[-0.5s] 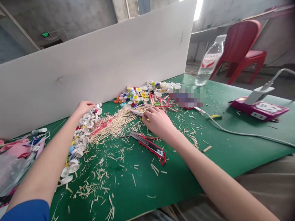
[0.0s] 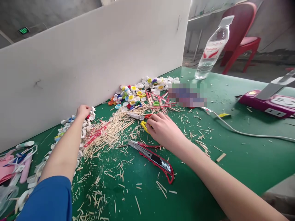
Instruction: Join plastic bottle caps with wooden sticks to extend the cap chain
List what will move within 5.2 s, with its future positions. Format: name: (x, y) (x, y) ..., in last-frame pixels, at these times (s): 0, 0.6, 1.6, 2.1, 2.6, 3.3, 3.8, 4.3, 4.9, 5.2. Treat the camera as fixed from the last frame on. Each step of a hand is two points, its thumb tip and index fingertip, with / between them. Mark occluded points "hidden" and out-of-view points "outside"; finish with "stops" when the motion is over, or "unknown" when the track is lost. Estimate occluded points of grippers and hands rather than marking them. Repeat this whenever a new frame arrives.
red utility knife: (153, 160) (153, 160) (153, 160) (153, 160) (149, 149) (136, 135) (134, 140) (127, 144) (140, 145) (130, 134)
thin wooden stick: hidden hidden (103, 136) (94, 137) (97, 139) (102, 145) (113, 156) (113, 160) (114, 156) (113, 155)
left hand: (92, 109)/(91, 110) (105, 116)/(106, 118) (110, 143)/(109, 143) (98, 137)/(101, 139) (99, 137)/(104, 139) (102, 141)/(107, 137) (116, 148)/(120, 148) (121, 153)/(122, 155) (127, 153)/(123, 156) (124, 150)/(118, 157)
right hand: (147, 123)/(149, 127) (145, 127)/(147, 126) (144, 127)/(145, 123) (137, 158)/(144, 151) (138, 145)/(138, 144) (135, 139)/(137, 139) (127, 144)/(130, 140) (123, 150)/(131, 142) (125, 145)/(133, 138) (127, 139)/(137, 134)

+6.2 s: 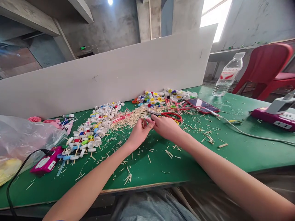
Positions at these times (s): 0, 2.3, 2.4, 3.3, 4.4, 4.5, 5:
red utility knife: (151, 122) hidden (170, 114) (151, 124) (150, 121) stops
thin wooden stick: (143, 124) (137, 120) (140, 125) (146, 126) (144, 123) stops
left hand: (154, 121)/(147, 126) (142, 117)/(142, 122) (145, 118)/(143, 124) (157, 124)/(153, 126) (148, 120)/(148, 124) (149, 123)/(149, 126) (152, 120)/(150, 125)

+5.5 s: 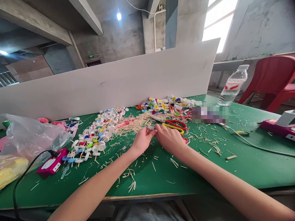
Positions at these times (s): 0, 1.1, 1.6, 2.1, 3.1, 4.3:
red utility knife: (166, 133) (170, 133) (153, 128) (167, 133) (153, 129) (171, 133)
left hand: (157, 129)/(150, 136) (154, 127)/(149, 135) (153, 130)/(152, 133) (157, 129)/(154, 132) (161, 130)/(153, 133) (152, 126)/(146, 132)
right hand: (157, 131)/(159, 131) (159, 128)/(164, 130) (153, 130)/(158, 131) (160, 131)/(160, 131) (154, 131)/(157, 132) (159, 126)/(165, 127)

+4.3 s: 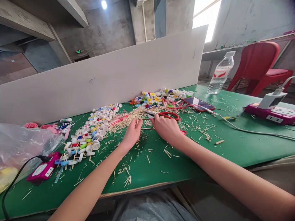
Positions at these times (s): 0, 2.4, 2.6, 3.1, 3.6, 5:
red utility knife: (164, 124) (147, 122) (159, 125) (163, 128) (162, 123) (166, 128)
left hand: (144, 119)/(140, 126) (146, 120)/(144, 127) (149, 122)/(146, 127) (149, 120)/(144, 129) (145, 119)/(142, 128) (150, 122)/(141, 130)
right hand: (152, 119)/(158, 120) (146, 123)/(150, 124) (147, 124)/(151, 123) (151, 123)/(153, 123) (149, 119)/(155, 119) (154, 122)/(155, 124)

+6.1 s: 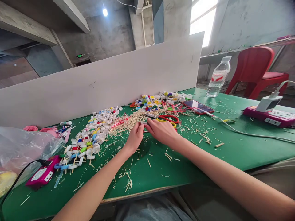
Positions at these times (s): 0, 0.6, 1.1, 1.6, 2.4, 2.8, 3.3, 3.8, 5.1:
red utility knife: (147, 124) (147, 124) (163, 131) (146, 126) (169, 133) (152, 118) (148, 124) (165, 133) hidden
thin wooden stick: (139, 126) (140, 127) (141, 128) (144, 129) (150, 131) (146, 129) (142, 128) stops
left hand: (144, 124)/(144, 129) (150, 125)/(147, 127) (149, 124)/(144, 132) unknown
right hand: (145, 125)/(150, 125) (148, 127)/(150, 125) (152, 126)/(152, 125) (148, 127)/(150, 126) (154, 123)/(158, 126) (150, 120)/(154, 121) (148, 126)/(151, 124) (155, 127)/(154, 128) (147, 125)/(151, 126)

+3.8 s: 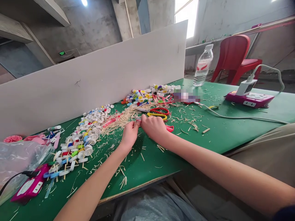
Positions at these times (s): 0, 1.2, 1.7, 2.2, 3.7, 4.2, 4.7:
red utility knife: (157, 125) hidden (155, 120) (159, 117) (163, 124) stops
right hand: (146, 121)/(146, 122) (138, 120)/(143, 121) (139, 120)/(143, 120) (146, 112)/(151, 113) (159, 93)/(161, 95) (150, 87)/(149, 87) (153, 88)/(155, 90)

